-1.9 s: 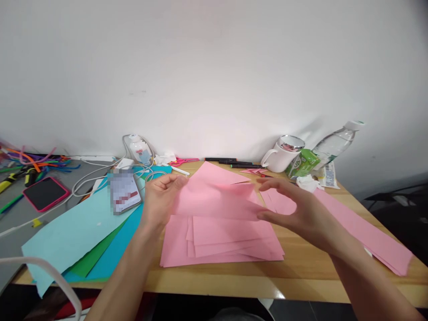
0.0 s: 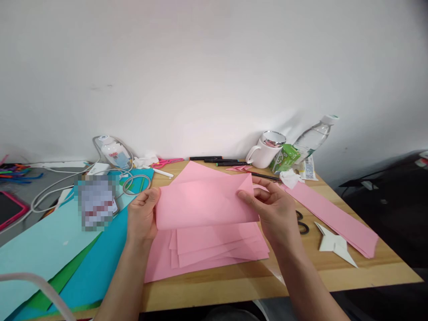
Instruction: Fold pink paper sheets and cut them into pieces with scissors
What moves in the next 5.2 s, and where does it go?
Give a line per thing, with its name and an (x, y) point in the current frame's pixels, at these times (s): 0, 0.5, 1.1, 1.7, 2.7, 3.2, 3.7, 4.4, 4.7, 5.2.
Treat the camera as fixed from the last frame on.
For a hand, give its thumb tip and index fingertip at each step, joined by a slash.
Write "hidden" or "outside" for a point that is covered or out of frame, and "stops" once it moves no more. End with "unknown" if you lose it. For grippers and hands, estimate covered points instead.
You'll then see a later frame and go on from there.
pink paper sheet folded in half: (206, 202) (205, 203) (206, 205) (207, 208) (201, 201) (199, 196) (198, 195) (209, 212) (212, 214) (212, 214)
left hand: (162, 187)/(159, 193) (161, 188)/(159, 193) (157, 193)/(155, 197) (159, 192)/(159, 198) (160, 187)/(162, 189) (156, 185)/(162, 184) (157, 185)/(161, 185) (172, 194)/(171, 197) (179, 198)/(177, 203) (177, 197)/(175, 202)
right hand: (242, 191)/(248, 180) (241, 190)/(247, 178) (244, 194)/(251, 183) (242, 197)/(250, 195) (237, 199)/(252, 179) (233, 203)/(253, 176) (230, 202)/(249, 176) (243, 197)/(255, 204) (244, 202)/(249, 200) (244, 202)/(251, 204)

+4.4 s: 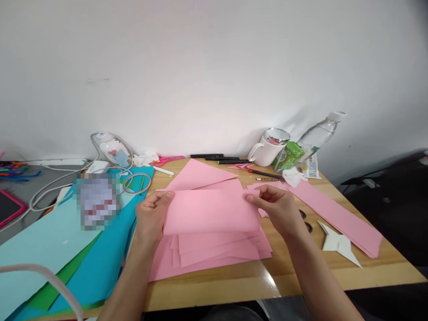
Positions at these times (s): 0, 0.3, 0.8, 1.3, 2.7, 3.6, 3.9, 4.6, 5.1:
pink paper sheet folded in half: (211, 211) (214, 213) (214, 213) (212, 212) (213, 212) (214, 212) (217, 215) stops
left hand: (173, 193)/(172, 195) (180, 197)/(178, 202) (178, 195)/(176, 201) (177, 196)/(174, 198) (178, 194)/(175, 198) (180, 196)/(178, 200) (182, 199)/(179, 202) (184, 201)/(180, 204) (185, 199)/(181, 207)
right hand: (246, 197)/(259, 203) (247, 201)/(252, 199) (247, 201)/(253, 203) (247, 201)/(253, 201) (248, 198)/(253, 201) (249, 195)/(251, 200) (250, 196)/(252, 200) (248, 198)/(250, 202) (247, 198)/(249, 202)

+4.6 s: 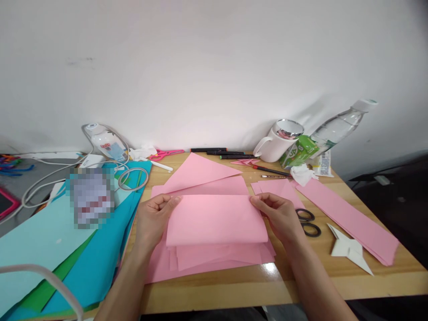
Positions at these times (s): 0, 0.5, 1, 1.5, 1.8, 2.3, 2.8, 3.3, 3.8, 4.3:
pink paper sheet folded in half: (217, 219) (219, 221) (216, 232) (215, 230) (215, 232) (215, 235) (214, 240) (217, 240) (215, 246) (213, 247)
left hand: (182, 201)/(177, 205) (183, 199)/(179, 208) (180, 210)/(176, 218) (193, 210)/(197, 218) (198, 216)/(201, 222) (211, 240)/(209, 226) (208, 261)/(211, 221) (209, 265)/(208, 217) (191, 273)/(198, 215) (185, 273)/(193, 214)
right hand: (252, 199)/(254, 203) (251, 199)/(252, 203) (243, 205)/(245, 209) (243, 206)/(235, 207) (235, 211)/(230, 217) (214, 236)/(216, 242) (214, 245)/(218, 255) (239, 250)/(244, 263) (259, 245)/(262, 257) (269, 243)/(274, 254)

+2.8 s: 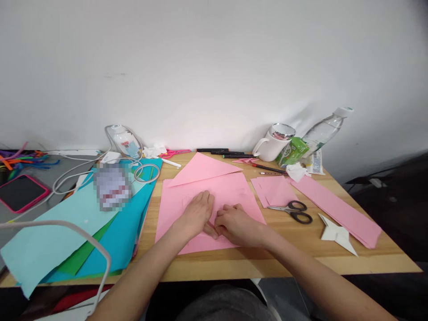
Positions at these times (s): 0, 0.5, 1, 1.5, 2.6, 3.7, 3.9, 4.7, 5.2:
pink paper sheet folded in half: (219, 216) (221, 216) (220, 220) (219, 221) (214, 215) (210, 226) stops
pink paper square with diagonal crease: (203, 169) (203, 169) (203, 169) (203, 169) (235, 177) (204, 184) (210, 190) (215, 198) (219, 198)
left hand: (213, 242)/(215, 208) (213, 245)/(213, 206) (198, 251)/(204, 203) (193, 250)/(199, 202) (225, 216)/(226, 209) (172, 166)/(179, 164) unknown
right hand: (219, 226)/(222, 236) (240, 231)/(244, 241) (258, 227)/(260, 238) (266, 226)/(271, 236) (229, 181)/(224, 179) (243, 181)/(239, 165) (247, 184)/(240, 164) (248, 194)/(242, 177) (248, 189)/(243, 176)

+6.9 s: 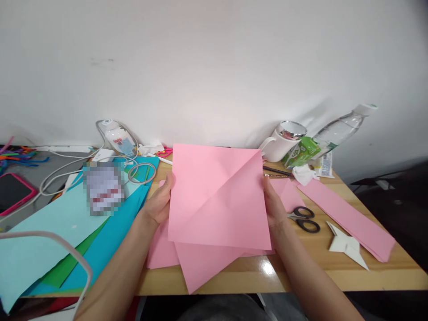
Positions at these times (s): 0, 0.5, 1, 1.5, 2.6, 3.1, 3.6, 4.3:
pink paper sheet folded in half: (207, 261) (207, 261) (207, 261) (207, 261) (210, 230) (191, 247) stops
pink paper square with diagonal crease: (219, 196) (189, 165) (213, 191) (221, 177) (222, 168) (220, 181) (203, 202) (187, 192)
left hand: (172, 170)/(185, 166) (179, 180)/(189, 176) unknown
right hand: (262, 176)/(238, 182) (260, 180)/(243, 167) (249, 188)/(250, 180) (245, 193)/(249, 191) (271, 155)/(281, 156) (282, 161)/(299, 165) (272, 198)/(265, 196) (266, 215)/(246, 185)

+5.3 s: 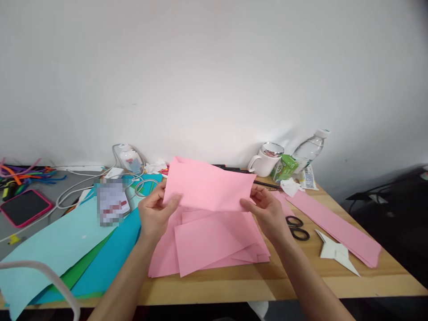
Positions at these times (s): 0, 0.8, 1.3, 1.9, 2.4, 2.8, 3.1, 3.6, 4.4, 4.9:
pink paper square with diagonal crease: (209, 187) (212, 220) (207, 225) (209, 217) (210, 212) (213, 208) (208, 218) (205, 225) (213, 232) (213, 233)
left hand: (179, 196)/(171, 208) (193, 189)/(185, 177) (196, 195)/(189, 185) (198, 194)/(200, 194) (199, 194)/(206, 197) (203, 199)/(208, 195) (198, 194)/(201, 194) (198, 196)/(196, 197) (208, 207)/(207, 208) (208, 206)/(208, 206)
right hand: (243, 199)/(248, 188) (208, 204)/(212, 210) (206, 205)/(216, 217) (214, 197)/(227, 209) (219, 192)/(230, 206) (221, 190)/(232, 203) (214, 199)/(227, 211) (210, 202)/(223, 213) (219, 193)/(225, 206) (219, 193)/(228, 206)

